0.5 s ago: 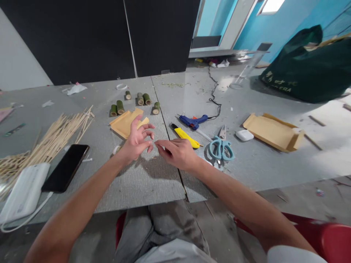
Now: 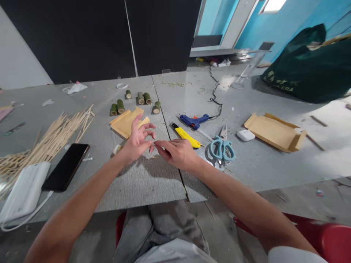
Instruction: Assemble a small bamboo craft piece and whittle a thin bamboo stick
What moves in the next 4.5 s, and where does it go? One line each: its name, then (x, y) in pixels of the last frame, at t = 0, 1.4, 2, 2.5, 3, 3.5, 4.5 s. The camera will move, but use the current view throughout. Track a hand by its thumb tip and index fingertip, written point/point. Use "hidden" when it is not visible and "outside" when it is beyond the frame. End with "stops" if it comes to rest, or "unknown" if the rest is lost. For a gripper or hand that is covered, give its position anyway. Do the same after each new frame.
left hand: (156, 143)/(144, 110) (155, 143)/(145, 112) (147, 142)/(142, 113) (156, 140)/(143, 114) (156, 140)/(146, 117) (156, 141)/(146, 118) (152, 138)/(147, 123)
right hand: (157, 147)/(155, 144) (161, 142)/(158, 139) (163, 141)/(160, 139) (163, 140)/(160, 138) (162, 140)/(160, 137) (162, 141)/(160, 138) (161, 158)/(162, 160)

